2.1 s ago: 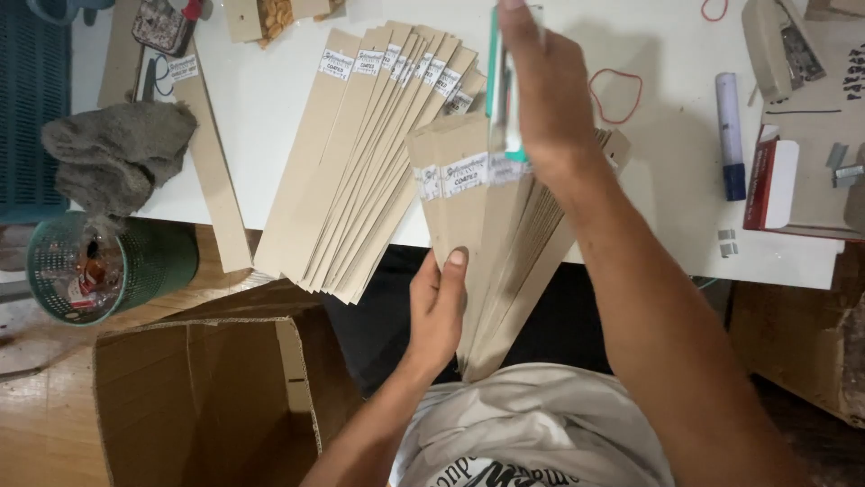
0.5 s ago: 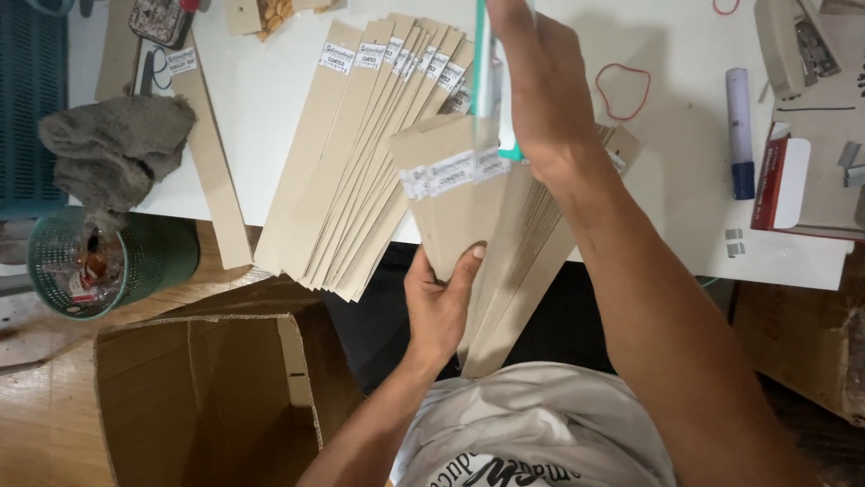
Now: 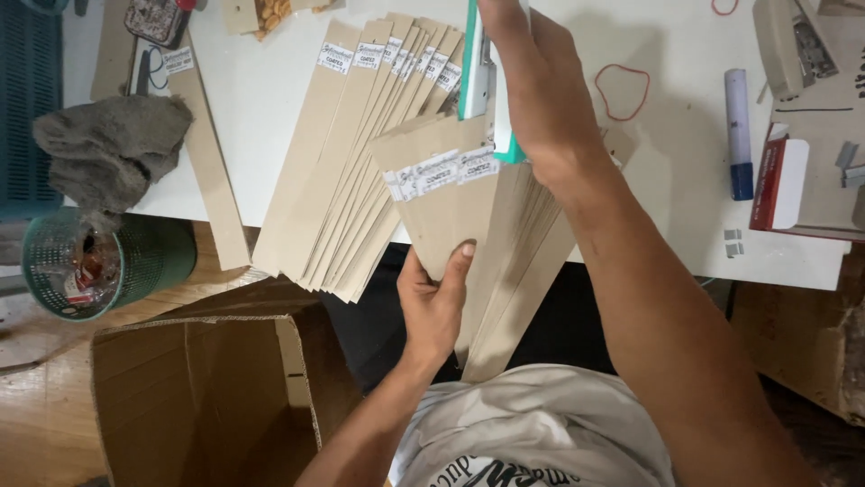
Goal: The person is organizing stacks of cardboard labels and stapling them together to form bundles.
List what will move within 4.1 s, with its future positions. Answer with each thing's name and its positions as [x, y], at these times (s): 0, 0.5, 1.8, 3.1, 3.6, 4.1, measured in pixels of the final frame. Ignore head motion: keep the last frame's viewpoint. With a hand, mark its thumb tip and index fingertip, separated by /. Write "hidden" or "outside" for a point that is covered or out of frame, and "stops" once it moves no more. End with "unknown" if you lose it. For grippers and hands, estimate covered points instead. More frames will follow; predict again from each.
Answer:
green and white stapler: [491, 78] [486, 75] [458, 72] [431, 79] [429, 79] [422, 81]
bundle of labelled cardboard strips: [495, 233] [493, 232] [482, 230] [476, 232] [480, 232] [491, 237]
left hand: [468, 250]/[456, 227] [464, 249]/[458, 232] [444, 248]/[455, 243] [442, 248]/[439, 230] [432, 250]/[446, 245] [452, 253]/[456, 235]
right hand: outside/[507, 76] outside/[470, 68] outside/[487, 54] outside/[417, 81] outside/[414, 58] outside/[462, 55]

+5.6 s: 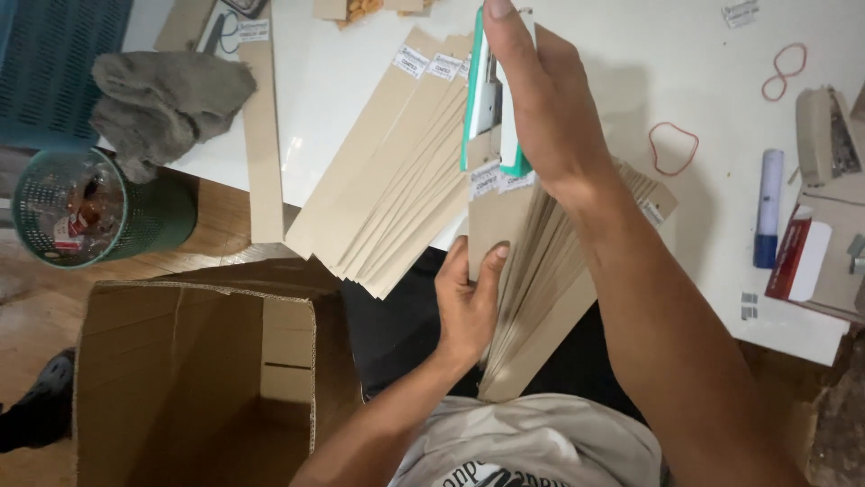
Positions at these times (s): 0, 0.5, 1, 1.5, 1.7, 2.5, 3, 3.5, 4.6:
green and white stapler: [493, 92] [570, 87] [571, 349] [593, 319] [608, 303] [635, 267] [558, 297] [490, 286] [641, 285]
bundle of labelled cardboard strips: [538, 260] [535, 258] [556, 252] [371, 166] [281, 117] [297, 129] stops
thick bundle of labelled cardboard strips: [381, 156] [381, 156] [381, 156] [381, 156] [381, 156] [462, 194] [469, 206] [442, 161] [488, 154]
thin stack of labelled cardboard strips: [419, 192] [419, 192] [419, 192] [419, 192] [419, 192] [505, 220] [526, 241] [498, 211] [586, 209]
left hand: [498, 249]/[505, 253] [496, 249]/[503, 251] [548, 299]/[518, 254] [373, 237]/[320, 193] [276, 173]/[252, 120] [442, 232]/[424, 184] [463, 284]/[412, 214] [414, 239]/[377, 195] [441, 260]/[397, 192]
right hand: [494, 5]/[535, 76] [595, 58]/[574, 82] [582, 317]/[563, 326] [606, 292]/[574, 293] [626, 268]/[593, 271] [682, 228]/[624, 236] [567, 255]/[550, 263] [473, 245]/[457, 258] [692, 247]/[628, 255]

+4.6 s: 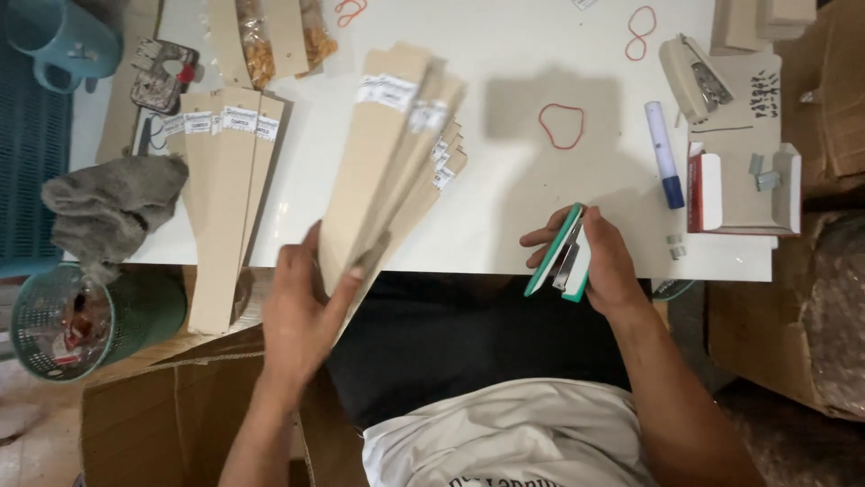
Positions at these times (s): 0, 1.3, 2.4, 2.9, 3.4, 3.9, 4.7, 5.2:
green and white stapler: [564, 253] [544, 202] [538, 116] [533, 120] [511, 122] [512, 122] [492, 128] [489, 131]
thick bundle of labelled cardboard strips: [372, 176] [500, 251] [475, 237] [486, 242] [471, 242] [473, 241] [467, 245] [466, 247]
left hand: [368, 279]/[316, 229] [493, 320]/[481, 275] [484, 272]/[472, 247] [484, 277]/[476, 257] [478, 274]/[457, 251] [463, 273]/[454, 254] [469, 278]/[446, 253] [461, 277]/[439, 251]
right hand: [591, 207]/[547, 230] [555, 138]/[508, 170] [566, 51]/[544, 66] [554, 52]/[556, 117] [533, 58]/[542, 118] [536, 59]/[522, 102] [506, 58]/[504, 115] [502, 59]/[511, 115]

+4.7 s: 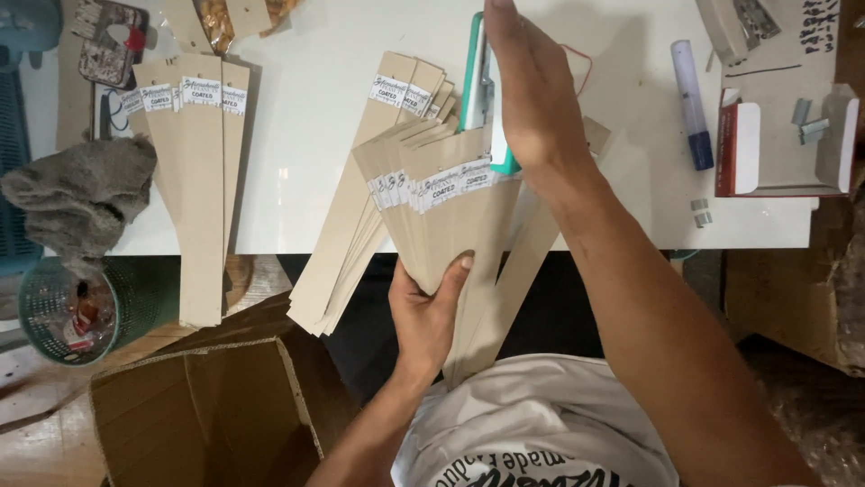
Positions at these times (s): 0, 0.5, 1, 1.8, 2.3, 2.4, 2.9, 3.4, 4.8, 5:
green and white stapler: [485, 92] [481, 96] [479, 92] [464, 94] [451, 96] [449, 97] [445, 93] [455, 86] [437, 83] [412, 90]
left hand: [467, 263]/[441, 234] [459, 262]/[434, 232] [455, 261]/[436, 238] [454, 262]/[430, 231] [449, 261]/[425, 230] [453, 262]/[429, 233] [446, 261]/[426, 232] [429, 263]/[440, 241] [430, 256]/[422, 230] [441, 259]/[425, 235]
right hand: outside/[500, 73] [493, 1]/[507, 74] [492, 9]/[479, 69] [466, 1]/[494, 70] [452, 3]/[464, 69] [447, 0]/[474, 77] [441, 5]/[480, 60] outside/[504, 52] outside/[478, 43] outside/[451, 56]

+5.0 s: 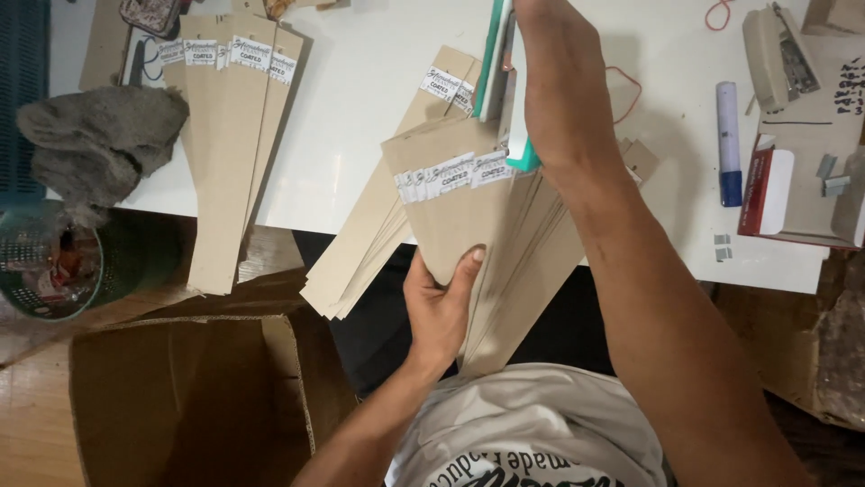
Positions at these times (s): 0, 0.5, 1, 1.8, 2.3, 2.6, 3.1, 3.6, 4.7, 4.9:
green and white stapler: [503, 81] [510, 78] [520, 78] [495, 79] [514, 71] [487, 68] [510, 65] [495, 74] [491, 69] [499, 64]
left hand: [476, 255]/[459, 231] [468, 253]/[458, 230] [478, 260]/[480, 243] [467, 254]/[458, 231] [460, 249]/[457, 225] [473, 251]/[460, 228] [450, 252]/[471, 267] [470, 256]/[465, 232] [462, 247]/[457, 231] [464, 246]/[457, 230]
right hand: outside/[547, 55] outside/[557, 34] outside/[571, 43] outside/[535, 47] outside/[549, 30] outside/[528, 31] outside/[555, 26] outside/[545, 32] outside/[523, 28] outside/[526, 30]

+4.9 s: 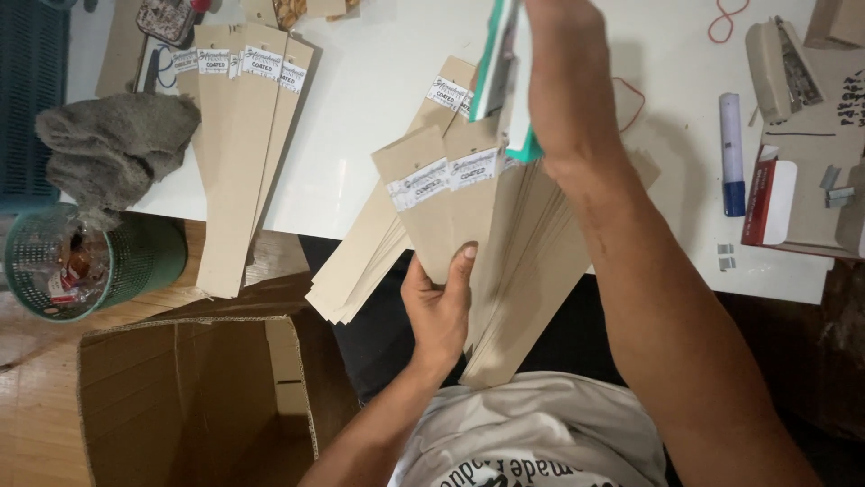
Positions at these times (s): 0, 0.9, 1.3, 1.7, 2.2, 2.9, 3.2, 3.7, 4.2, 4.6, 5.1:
green and white stapler: [504, 76] [485, 79] [500, 71] [479, 72] [478, 71] [439, 84] [525, 61] [532, 222] [551, 280] [629, 274] outside
thick bundle of labelled cardboard strips: [503, 241] [508, 242] [513, 242] [510, 242] [509, 242] [515, 248] [515, 244] [501, 226] [519, 218] stops
left hand: [468, 253]/[461, 237] [474, 250]/[469, 235] [461, 253]/[488, 247] [469, 246]/[465, 229] [460, 244]/[467, 229] [476, 241]/[485, 237] [463, 243]/[439, 205] [460, 275]/[422, 228] [525, 262]/[545, 268] [558, 241]/[549, 278] [655, 257]/[707, 238]
right hand: outside/[530, 43] outside/[530, 44] outside/[546, 32] outside/[506, 51] outside/[522, 28] outside/[462, 47] outside/[558, 6] [586, 161]/[552, 176] [541, 335]/[547, 309] [592, 279]/[566, 276] [843, 252]/outside

